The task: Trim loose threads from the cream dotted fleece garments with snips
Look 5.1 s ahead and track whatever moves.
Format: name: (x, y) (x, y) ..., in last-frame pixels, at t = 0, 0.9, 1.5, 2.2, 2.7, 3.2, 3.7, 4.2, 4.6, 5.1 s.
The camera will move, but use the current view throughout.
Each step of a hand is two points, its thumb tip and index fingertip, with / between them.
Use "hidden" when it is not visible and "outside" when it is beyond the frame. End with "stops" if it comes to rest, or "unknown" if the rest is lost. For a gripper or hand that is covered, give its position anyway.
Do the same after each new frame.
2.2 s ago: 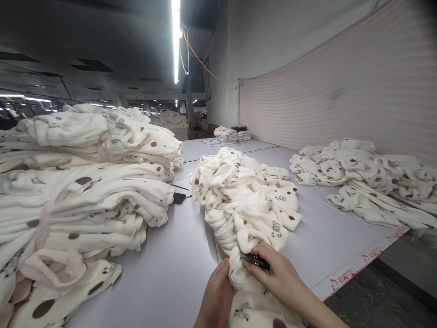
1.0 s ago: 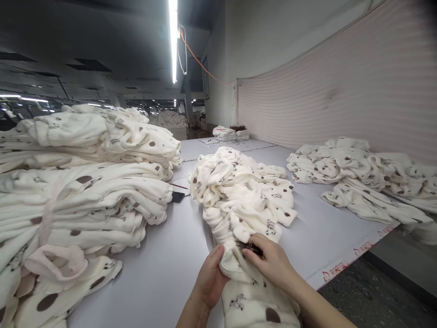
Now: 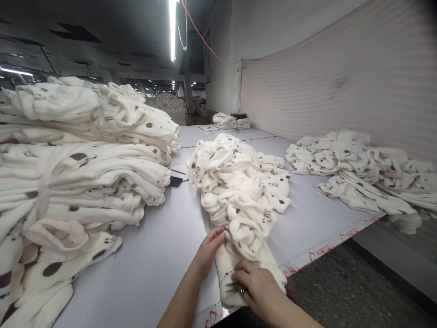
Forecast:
black thread snips: (241, 288) (246, 262) (250, 240) (257, 250) (273, 259) (279, 264) (259, 255) (257, 257) (250, 253) (253, 246)
left hand: (222, 236)/(225, 233) (235, 266)/(231, 264) (233, 254)/(240, 253) (231, 250)/(240, 243) (236, 245)/(241, 241) (245, 236)/(249, 231) (232, 255)/(232, 259) (235, 256)/(236, 251) (235, 257)/(233, 246) (225, 243)/(235, 235)
right hand: (249, 289)/(235, 281) (249, 262)/(242, 260) (256, 244)/(251, 240) (250, 253)/(244, 249) (265, 256)/(260, 253) (278, 270)/(267, 258) (249, 252)/(246, 254) (256, 262)/(249, 255) (254, 255)/(245, 247) (247, 248)/(243, 241)

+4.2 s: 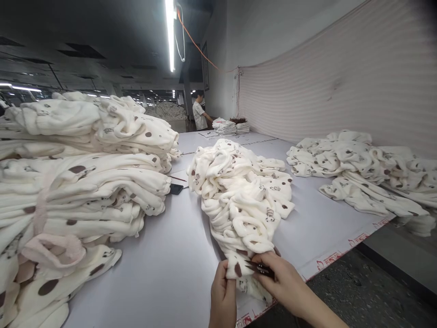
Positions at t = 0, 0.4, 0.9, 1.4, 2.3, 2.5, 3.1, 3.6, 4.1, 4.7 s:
black thread snips: (260, 268) (252, 263) (256, 255) (255, 246) (247, 266) (245, 264) (251, 262) (245, 262) (254, 232) (263, 199)
bunch of cream dotted fleece garments: (237, 208) (236, 207) (235, 205) (235, 206) (233, 205) (233, 205) (227, 208) (212, 213) (218, 191) (227, 161)
left hand: (237, 267)/(238, 262) (237, 268)/(235, 256) (226, 253)/(237, 244) (225, 251)/(239, 243) (230, 262)/(231, 260) (232, 264)/(232, 262) (232, 266)/(232, 266) (225, 266)/(227, 265) (227, 220)/(228, 217) (243, 185)/(244, 187)
right hand: (260, 273)/(252, 265) (257, 265)/(247, 257) (250, 258)/(245, 251) (249, 252)/(249, 247) (249, 268)/(243, 263) (247, 265)/(244, 265) (248, 261)/(245, 262) (241, 261)/(240, 263) unknown

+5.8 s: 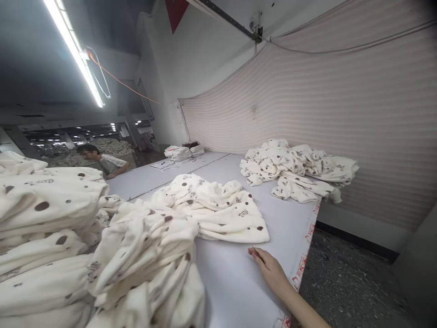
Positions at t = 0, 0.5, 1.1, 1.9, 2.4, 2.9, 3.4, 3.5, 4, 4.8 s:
black thread snips: (258, 255) (281, 291) (270, 317) (257, 313) outside outside (268, 326) outside (279, 318) (265, 286)
bunch of cream dotted fleece garments: (166, 264) (121, 313) stops
cream dotted fleece garment: (215, 211) (221, 261) (224, 262) (221, 262) (222, 263) (223, 263) (221, 264) (221, 261) (223, 261) (224, 252)
right hand: (252, 253)/(247, 252) (272, 285)/(262, 283) (261, 314)/(260, 316) (253, 315)/(252, 318) outside/(251, 326) outside/(252, 319) (254, 327)/outside outside (269, 315)/(263, 308) (265, 291)/(264, 283)

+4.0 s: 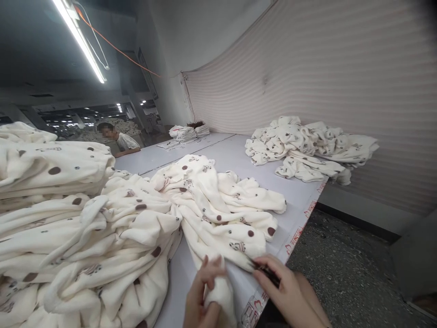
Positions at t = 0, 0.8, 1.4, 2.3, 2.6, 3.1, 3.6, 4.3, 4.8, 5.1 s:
black thread snips: (265, 271) (256, 246) (256, 265) (260, 265) (251, 261) (258, 272) (263, 243) (262, 260) (256, 261) (258, 268)
left hand: (216, 299)/(215, 291) (242, 262)/(248, 255) (235, 265)/(241, 254) (231, 266)/(238, 254) (235, 272)/(233, 257) (225, 266)/(225, 252) (213, 306)/(217, 300) (248, 257)/(244, 252) (236, 256)/(245, 249) (236, 259)/(244, 251)
right hand: (256, 268)/(252, 263) (255, 250)/(255, 244) (252, 267)/(244, 256) (247, 261)/(251, 272) (240, 259)/(246, 261) (246, 269)/(246, 264) (265, 244)/(259, 233) (254, 262)/(255, 252) (254, 263)/(252, 261) (255, 271)/(248, 264)

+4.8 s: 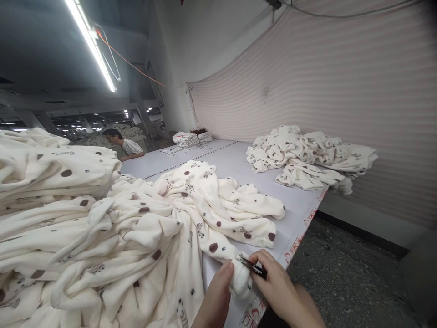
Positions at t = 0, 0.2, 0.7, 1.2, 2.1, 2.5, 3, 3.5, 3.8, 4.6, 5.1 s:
black thread snips: (254, 267) (255, 274) (262, 267) (261, 269) (280, 233) (274, 238) (267, 249) (265, 251) (273, 242) (264, 225) (258, 225)
cream dotted fleece garment: (216, 224) (216, 225) (217, 226) (217, 226) (214, 214) (216, 213) (216, 213) (215, 214) (215, 214) (214, 213) (212, 210)
left hand: (234, 261)/(244, 254) (234, 264)/(242, 257) (237, 269)/(246, 262) (243, 281)/(252, 276) unknown
right hand: (252, 269)/(250, 267) (253, 276)/(246, 269) (252, 271)/(249, 251) (255, 270)/(250, 269) (279, 236)/(274, 224) (267, 236)/(269, 241) (265, 251)/(257, 243) (260, 250)/(254, 244) (261, 246)/(259, 239) (267, 232)/(259, 220) (250, 223)/(246, 229)

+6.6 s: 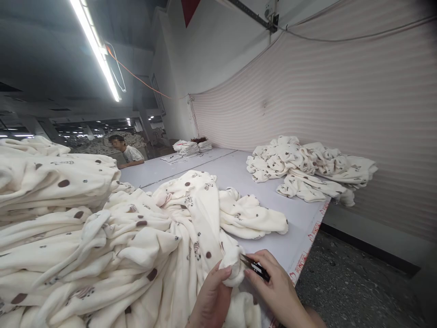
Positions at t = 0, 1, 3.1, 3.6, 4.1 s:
black thread snips: (255, 267) (257, 277) hidden (282, 257) (280, 255)
cream dotted fleece garment: (210, 229) (211, 229) (219, 215) (219, 218) (220, 219)
left hand: (231, 267)/(236, 250) (222, 273)/(228, 273) (275, 273)/(265, 241) (259, 262)/(248, 236) (260, 259)/(269, 257)
right hand: (248, 266)/(244, 259) (248, 279)/(246, 275) unknown

